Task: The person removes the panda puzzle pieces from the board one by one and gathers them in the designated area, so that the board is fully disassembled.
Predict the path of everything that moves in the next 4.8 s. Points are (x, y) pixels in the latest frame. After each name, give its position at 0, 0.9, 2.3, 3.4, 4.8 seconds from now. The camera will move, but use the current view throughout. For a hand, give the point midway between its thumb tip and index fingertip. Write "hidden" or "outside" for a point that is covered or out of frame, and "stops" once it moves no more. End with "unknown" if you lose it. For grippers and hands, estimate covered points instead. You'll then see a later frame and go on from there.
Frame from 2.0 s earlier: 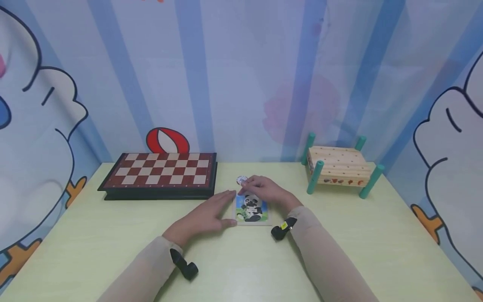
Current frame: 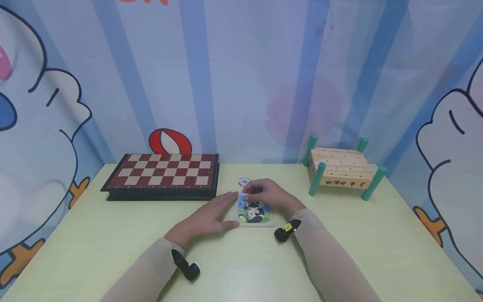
blue sky corner puzzle piece: (244, 198) (247, 192) (277, 199) stops
right hand: (243, 193) (246, 186) (273, 190) stops

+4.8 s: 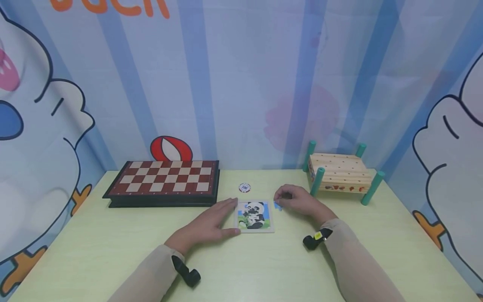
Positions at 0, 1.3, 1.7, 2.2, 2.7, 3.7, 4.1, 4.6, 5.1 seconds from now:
right hand: (273, 196) (250, 195) (245, 198) (246, 199) (246, 198) (247, 200) (248, 200) stops

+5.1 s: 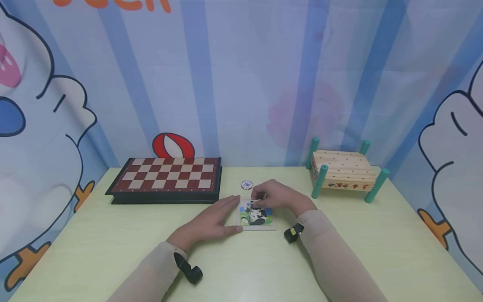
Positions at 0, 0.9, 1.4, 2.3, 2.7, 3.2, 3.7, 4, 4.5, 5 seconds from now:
panda face puzzle piece: (256, 202) (255, 201) (256, 196) (289, 197) stops
right hand: (252, 201) (251, 200) (252, 193) (282, 193) (287, 194) (287, 195) (286, 194) stops

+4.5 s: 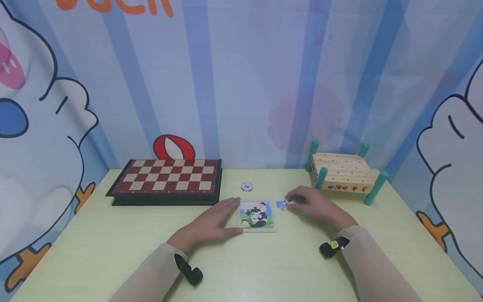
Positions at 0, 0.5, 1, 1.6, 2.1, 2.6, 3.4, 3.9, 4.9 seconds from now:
panda ear corner puzzle piece: (266, 206) (266, 206) (266, 206) (266, 206) (265, 206) (266, 206) (266, 205) (266, 200) (279, 203)
right hand: (283, 198) (283, 197) (279, 197) (263, 198) (259, 200) (260, 201) (261, 200) (260, 195) (272, 192)

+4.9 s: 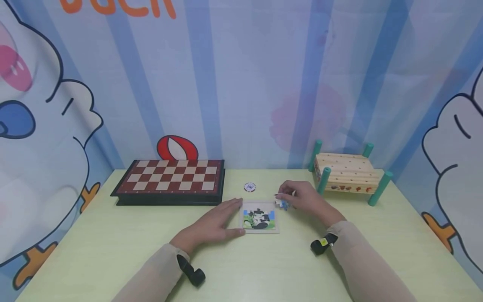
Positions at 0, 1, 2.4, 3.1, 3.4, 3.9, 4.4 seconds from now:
panda ear corner puzzle piece: (281, 203) (305, 206) (312, 207) stops
right hand: (275, 192) (299, 197) (306, 206) (306, 204) (306, 204) (305, 204) (302, 201)

